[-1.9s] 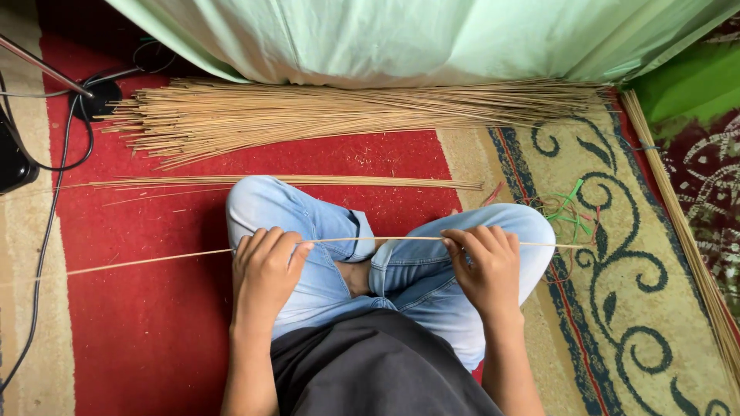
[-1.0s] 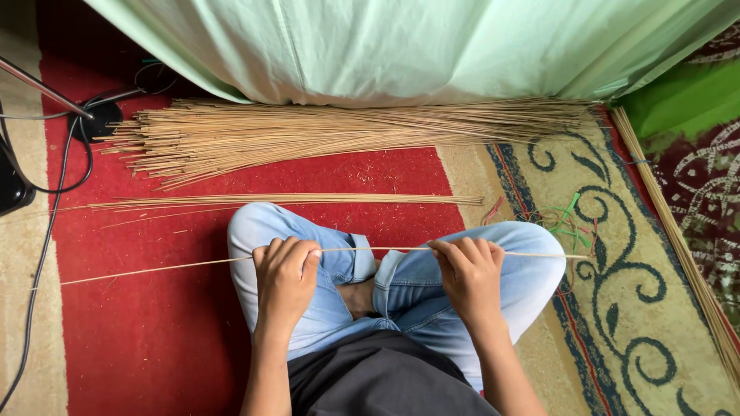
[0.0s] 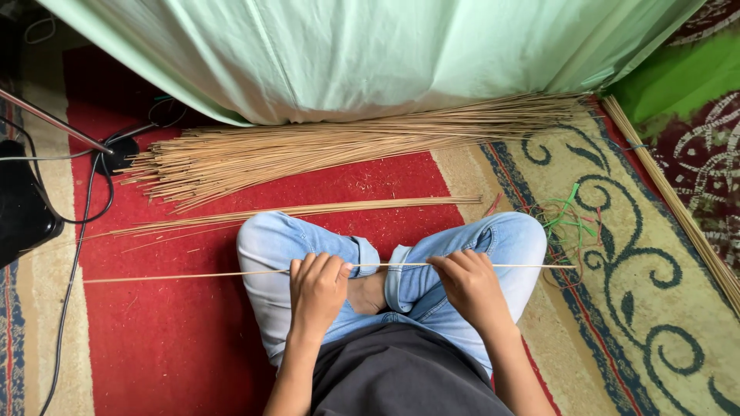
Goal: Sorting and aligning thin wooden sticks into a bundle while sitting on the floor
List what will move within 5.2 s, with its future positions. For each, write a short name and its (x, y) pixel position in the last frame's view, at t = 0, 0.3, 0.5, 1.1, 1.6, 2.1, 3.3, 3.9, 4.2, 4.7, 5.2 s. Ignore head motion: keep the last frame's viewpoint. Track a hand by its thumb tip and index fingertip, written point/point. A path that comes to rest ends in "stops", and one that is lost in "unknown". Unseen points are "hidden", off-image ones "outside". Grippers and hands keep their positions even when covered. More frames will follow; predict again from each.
thin wooden stick: (331, 268) (353, 259) (362, 261) (348, 263) (336, 257) (337, 255) (360, 271) (275, 273) (281, 280) (331, 271) (352, 267)
left hand: (353, 263)/(339, 273) (332, 261)/(316, 271) (342, 262)/(328, 276) (326, 265)/(316, 276) (345, 253)/(332, 265) (322, 259)/(306, 264) (362, 271)/(350, 280) (344, 270)/(328, 278) (366, 275)/(350, 281) (345, 270)/(340, 279) (327, 271)/(321, 275)
right hand: (433, 265)/(431, 265) (470, 257)/(467, 254) (461, 258)/(456, 256) (464, 256)/(462, 254) (451, 247)/(452, 250) (477, 242)/(475, 242) (435, 259)/(433, 257) (442, 267)/(441, 264) (428, 268)/(428, 263) (455, 262)/(456, 258) (479, 262)/(482, 250)

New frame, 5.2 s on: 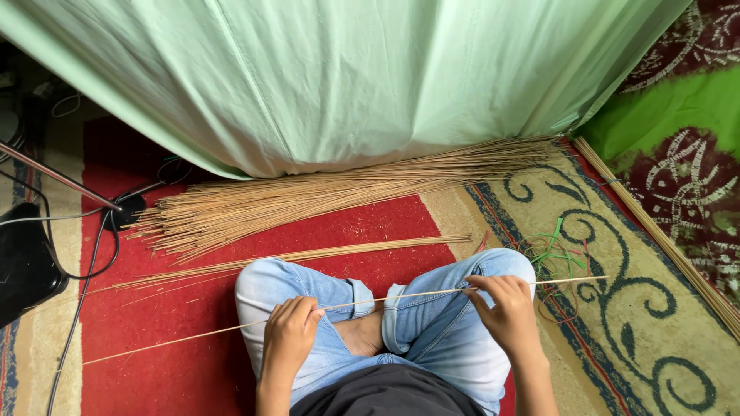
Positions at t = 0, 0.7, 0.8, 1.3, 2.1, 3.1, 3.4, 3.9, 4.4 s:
thin wooden stick: (345, 305) (299, 314) (297, 315) (269, 321) (291, 323) (265, 318) (243, 320) (298, 317) (294, 320)
left hand: (320, 310)/(314, 315) (336, 313)/(326, 320) (325, 314)/(314, 320) (315, 314)/(309, 321) (324, 317)/(317, 321) (347, 315)/(337, 321) (346, 308)/(333, 325) (346, 310)/(338, 322) (341, 313)/(334, 321)
right hand: (465, 294)/(467, 283) (433, 306)/(435, 302) (441, 301)/(446, 300) (450, 301)/(455, 299) (434, 307)/(439, 307) (415, 313)/(419, 310) (431, 305)/(434, 307) (419, 305)/(422, 304) (413, 309)/(417, 306)

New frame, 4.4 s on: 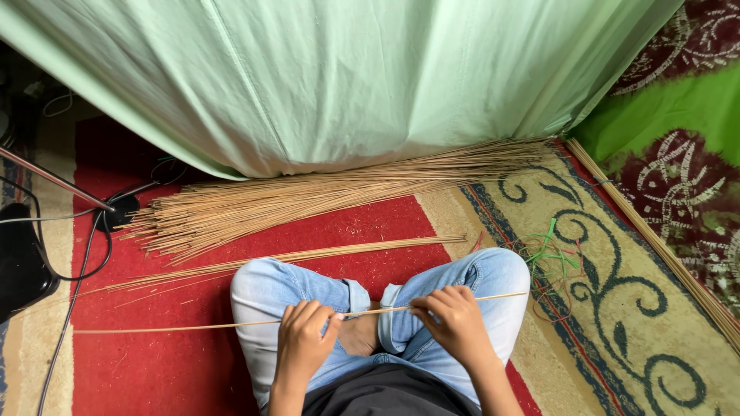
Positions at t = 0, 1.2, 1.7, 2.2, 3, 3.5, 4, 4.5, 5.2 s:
thin wooden stick: (291, 320) (343, 307) (379, 297) (419, 296) (471, 299) (482, 305) (437, 304) (345, 307) (285, 311)
left hand: (339, 313)/(332, 321) (340, 308)/(332, 315) (322, 309)/(316, 313) (310, 313)/(306, 318) (321, 317)/(313, 328) (330, 312)/(327, 323) (360, 312)/(348, 319) (344, 311)/(346, 318) (346, 309)/(343, 317)
right hand: (411, 309)/(414, 306) (420, 300)/(423, 301) (439, 293)/(439, 294) (440, 296)/(442, 298) (431, 306)/(435, 307) (418, 307)/(422, 309) (405, 309)/(406, 308) (414, 302)/(417, 303) (414, 300)/(416, 301)

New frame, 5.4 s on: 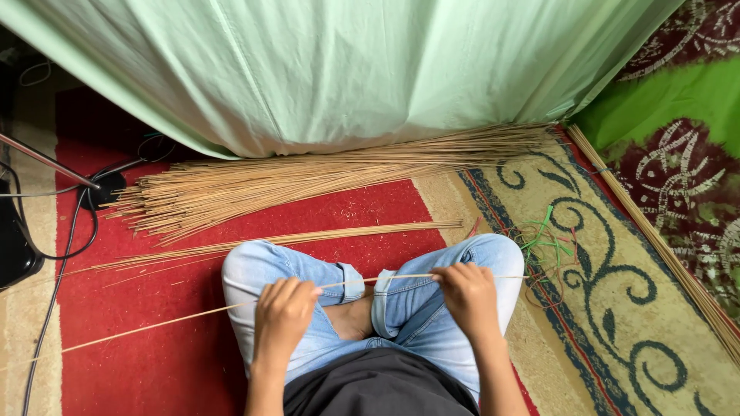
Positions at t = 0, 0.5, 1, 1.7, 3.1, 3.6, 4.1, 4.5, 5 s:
thin wooden stick: (272, 297) (345, 272) (309, 263) (298, 227) hidden hidden hidden hidden hidden
small bundle of thin sticks: (279, 239) (279, 239) (279, 239) (279, 239) (290, 239) (295, 224) (295, 229) (294, 222) (307, 223)
left hand: (319, 289)/(311, 296) (301, 282)/(294, 293) (329, 262)/(321, 270) (324, 223)/(322, 227) (329, 234)/(323, 229) (310, 219)/(302, 227) (314, 215)/(306, 225) (308, 212)/(305, 214) (331, 224)/(320, 224)
right hand: (434, 275)/(433, 274) (430, 268)/(428, 266) (407, 249)/(408, 250) (428, 218)/(429, 216) (417, 226)/(419, 221) (474, 172)/(460, 184) (491, 166)/(467, 164) (502, 173)/(468, 161) (496, 168)/(460, 159)

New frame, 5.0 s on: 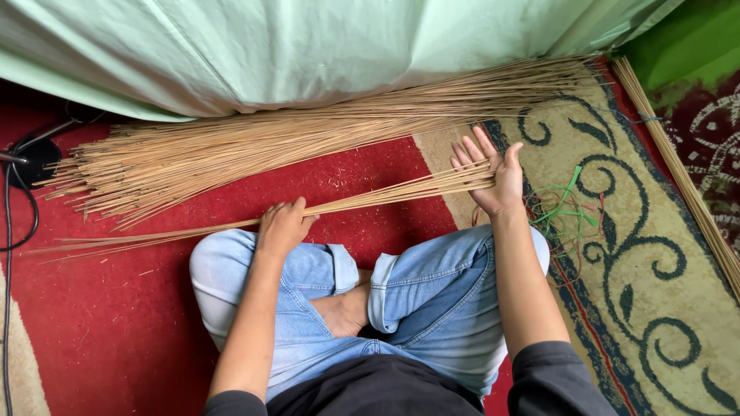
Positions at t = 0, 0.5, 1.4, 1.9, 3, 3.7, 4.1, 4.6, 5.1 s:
thin wooden stick: hidden hidden hidden hidden hidden hidden (310, 159) (323, 163) (356, 165)
left hand: (314, 215)/(300, 214) (312, 209)/(294, 212) (318, 221)/(305, 221) (320, 214)/(305, 215) (332, 210)/(324, 207) (309, 189)/(296, 162) (308, 189)/(297, 166) (295, 186)/(289, 168) (304, 184)/(311, 174)
right hand: (524, 143)/(476, 128) (503, 139)/(483, 130) (512, 140)/(472, 153) (450, 162)/(458, 177) (421, 188)/(417, 185) (425, 189)/(423, 181) (428, 190)/(421, 182) (417, 181)/(418, 178) (410, 165)/(414, 159)

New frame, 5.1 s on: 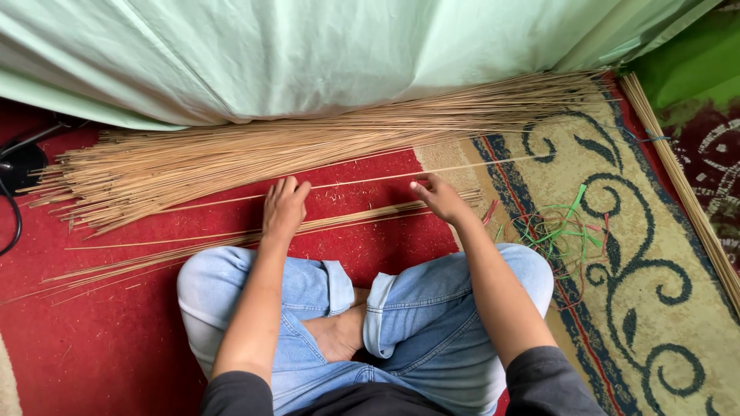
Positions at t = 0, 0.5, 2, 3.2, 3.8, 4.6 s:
thin wooden stick: (353, 181) (389, 187) (524, 128) (278, 261) (302, 333) (236, 371)
left hand: (299, 200)/(307, 190) (276, 216)/(272, 217) (333, 261)/(335, 235) (180, 338)/(156, 338) (301, 324)/(294, 336) (307, 346)/(293, 356)
right hand: (409, 185)/(413, 177) (504, 152)/(490, 149) (348, 238)/(345, 239) (428, 245)/(417, 240) (405, 334)/(409, 328) (393, 340)/(387, 339)

